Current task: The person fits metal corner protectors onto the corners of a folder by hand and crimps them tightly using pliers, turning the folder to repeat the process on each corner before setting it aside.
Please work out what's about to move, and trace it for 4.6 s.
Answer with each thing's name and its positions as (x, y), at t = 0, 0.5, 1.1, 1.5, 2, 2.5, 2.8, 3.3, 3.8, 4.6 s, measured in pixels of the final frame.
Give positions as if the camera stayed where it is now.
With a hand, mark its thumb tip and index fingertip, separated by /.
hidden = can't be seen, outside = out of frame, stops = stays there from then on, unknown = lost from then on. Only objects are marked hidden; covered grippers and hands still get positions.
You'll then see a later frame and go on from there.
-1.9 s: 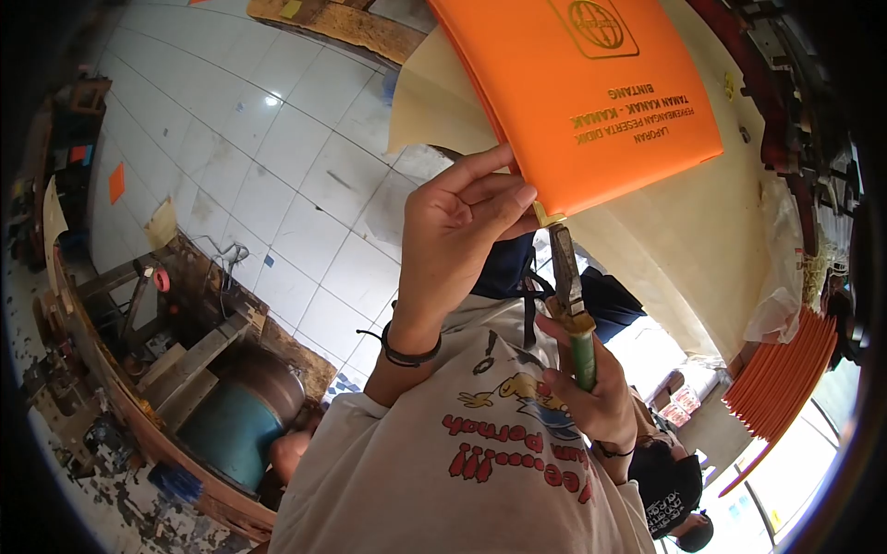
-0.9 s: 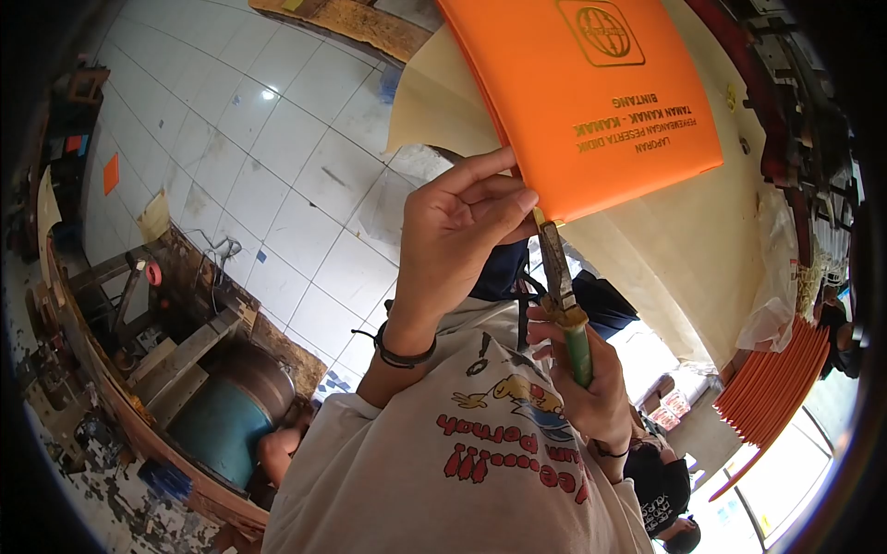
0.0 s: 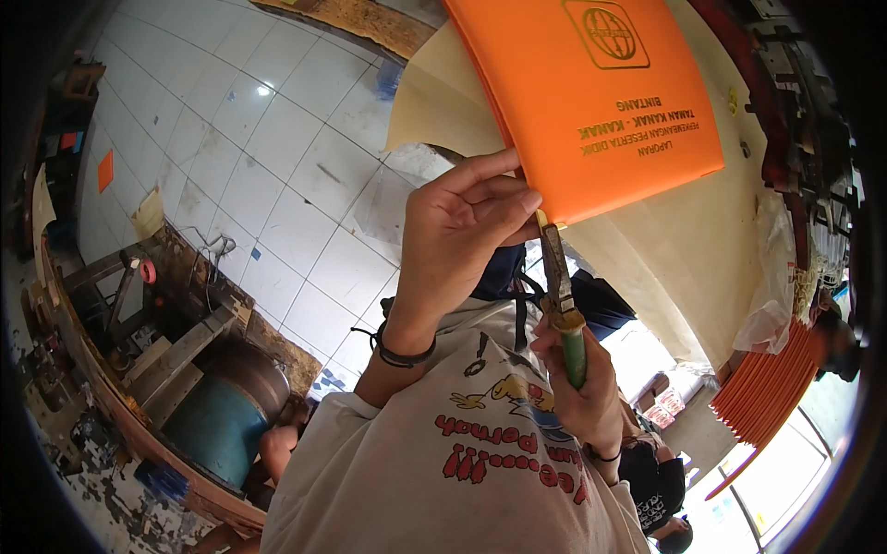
left hand: (528, 196)/(528, 148) (530, 195)/(529, 150) (520, 206)/(506, 168) (554, 364)/(601, 361) (579, 360)/(565, 355) (574, 349)/(561, 352) (567, 362)/(565, 351) (546, 363)/(580, 342) (554, 364)/(587, 339) (583, 360)/(576, 348)
right hand: (562, 368)/(539, 332) (555, 366)/(546, 331) (544, 351)/(540, 335) (540, 362)/(543, 332) (538, 373)/(552, 332) (537, 361)/(541, 330) (540, 363)/(555, 303) (540, 361)/(548, 333) (548, 362)/(547, 322) (543, 361)/(550, 332)

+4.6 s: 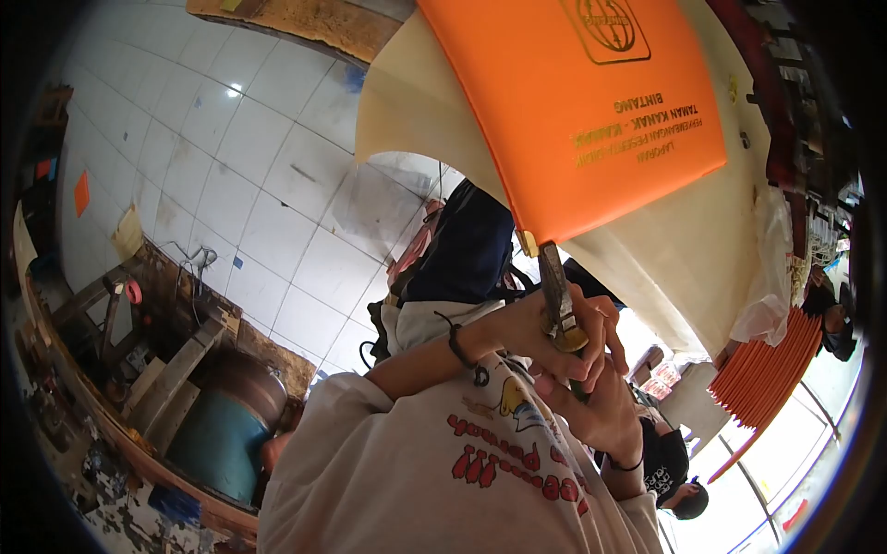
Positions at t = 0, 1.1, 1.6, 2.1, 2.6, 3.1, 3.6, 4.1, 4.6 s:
orange folder with gold lettering: (585, 72) (585, 72) (585, 72) (585, 72) (585, 72) (585, 72) (634, 50) (590, 44) (640, 81)
pliers with green and yellow handles: (563, 319) (553, 300) (554, 311) (563, 312) (560, 311) (661, 376) (729, 261) (739, 263) (739, 263)
left hand: (583, 384)/(576, 371) (579, 350)/(577, 352) (562, 379)/(575, 356) (560, 381)/(576, 351) (556, 385)/(577, 355) (496, 338)/(473, 317) (581, 259)/(628, 206) outside (346, 42)/(324, 19)
right hand: (541, 380)/(547, 347) (534, 345)/(544, 302) (533, 361)/(542, 317) (545, 366)/(538, 349) (545, 366)/(534, 343) (649, 385)/(658, 355) (717, 289)/(736, 279) (683, 305)/(704, 292) (686, 278)/(719, 261)

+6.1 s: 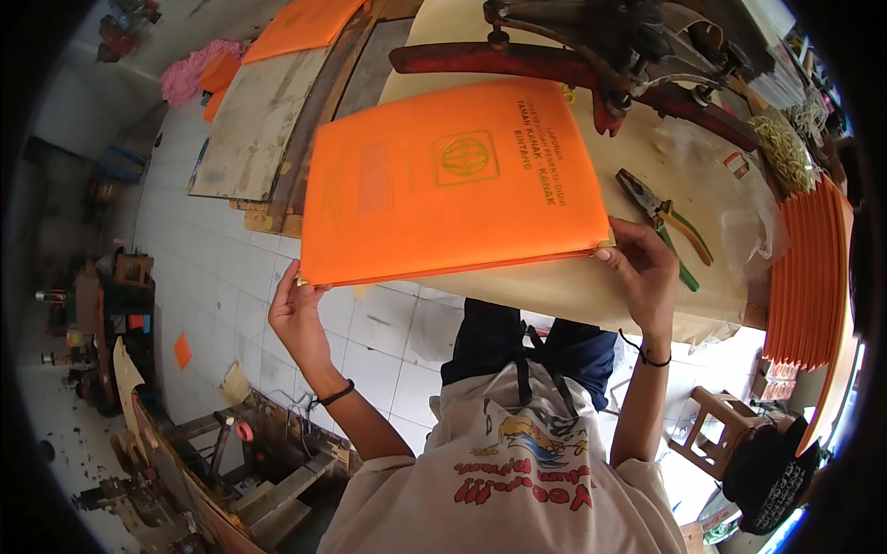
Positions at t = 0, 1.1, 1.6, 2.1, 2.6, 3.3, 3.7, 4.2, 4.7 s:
orange folder with gold lettering: (452, 177) (435, 178) (433, 178) (438, 195) (458, 190) (437, 197) (423, 237) (427, 239) (402, 259)
left hand: (306, 277)/(300, 258) (322, 286)/(313, 272) (330, 287)/(319, 275) (321, 301)/(306, 291) (432, 280)/(422, 247) (330, 263)/(346, 264) (355, 323)/(358, 300) (347, 319)/(356, 293) (364, 341)/(374, 314)
right hand: (598, 250)/(606, 223) (600, 242)/(607, 224) (595, 238)/(605, 222) (592, 263)/(603, 242) (600, 273)/(614, 240) (606, 269)/(618, 229) (580, 249)/(592, 215) (575, 268)/(584, 223) (536, 268)/(535, 226)

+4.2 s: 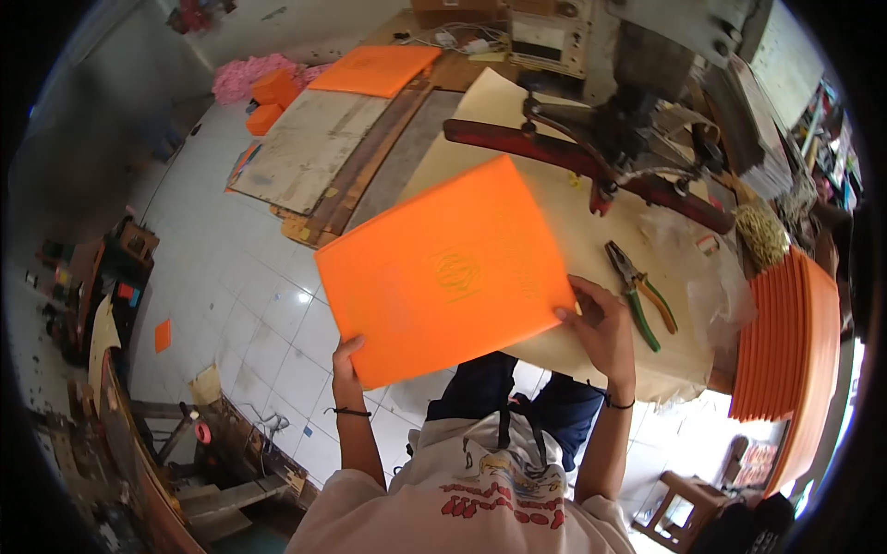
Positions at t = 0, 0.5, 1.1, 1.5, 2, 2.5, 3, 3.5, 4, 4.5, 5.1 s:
orange folder with gold lettering: (443, 274) (422, 285) (408, 281) (406, 277) (333, 288) (165, 530) outside outside outside hidden hidden
orange folder with gold lettering: (818, 360) (818, 360) (818, 360) (818, 360) (818, 360) (818, 360) (818, 360) (818, 360) (818, 360) (818, 360) (830, 377)
left hand: (353, 335)/(364, 317) (361, 360)/(374, 341) (414, 390)/(413, 359) (410, 380)/(415, 355) (319, 378)/(327, 354) (224, 553)/(212, 537) outside outside (338, 390)/(333, 382) (457, 242)/(454, 218) (456, 245)/(455, 225)
right hand: (557, 314)/(569, 280) (526, 309)/(530, 277) (503, 240)/(512, 218) (493, 230)/(487, 236) (439, 282)/(439, 268) (443, 282)/(442, 279) (441, 286)/(442, 283) (541, 332)/(535, 326) (724, 313)/(742, 292) (775, 382)/(791, 368) (769, 486)/(796, 466)

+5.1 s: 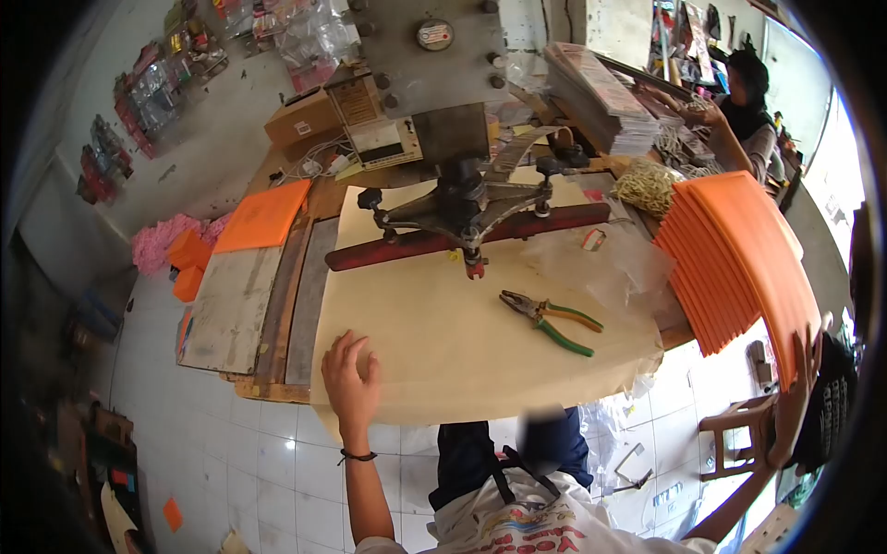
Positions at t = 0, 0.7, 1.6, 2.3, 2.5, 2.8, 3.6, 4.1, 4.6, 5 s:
orange folder with gold lettering: (769, 260) (696, 199) (341, 426) (352, 388) (353, 359) (358, 353) (349, 352) (340, 360) (344, 352) (345, 349)
left hand: (373, 357)/(365, 341) (421, 390)/(411, 357) (389, 478)/(378, 463) (383, 467)/(393, 453) (369, 442)/(381, 442) (405, 456)/(389, 461) (410, 436)/(384, 387) (410, 435)/(383, 386) (416, 407)/(381, 367) (415, 406)/(381, 366)
right hand: (784, 375)/(799, 341) (824, 333)/(849, 317) (432, 400)/(416, 363) (433, 363)/(426, 347) (519, 351)/(506, 339) (679, 276)/(672, 261) (636, 250)/(633, 238) (632, 269)/(625, 256) (637, 291)/(633, 293) (619, 356)/(614, 357)

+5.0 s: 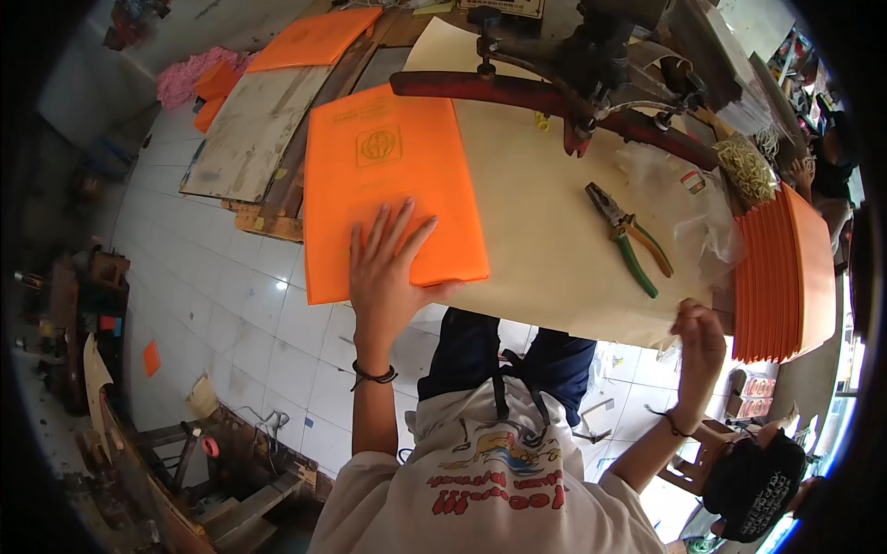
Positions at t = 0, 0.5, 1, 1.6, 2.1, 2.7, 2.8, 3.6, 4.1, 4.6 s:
gold metal corner protector: hidden (511, 256) (504, 256) (497, 276) (497, 274) (480, 272) (480, 272) (480, 269) (482, 271) (483, 276)
left hand: (453, 282)/(430, 221) (455, 283)/(430, 221) (456, 285)/(432, 222) (468, 283)/(480, 255) (454, 272)/(468, 250) (460, 269)/(468, 246) (460, 270)/(469, 248) (461, 276)/(475, 241) (433, 264)/(475, 232) (435, 265)/(483, 240)
right hand: (688, 317)/(683, 315) (522, 258)/(512, 243) (514, 260)/(507, 246) (506, 283)/(509, 270) (498, 282)/(501, 261) (482, 283)/(483, 256) (482, 284)/(484, 256) (478, 279)/(481, 255) (478, 282)/(481, 259) (479, 286)/(485, 262)

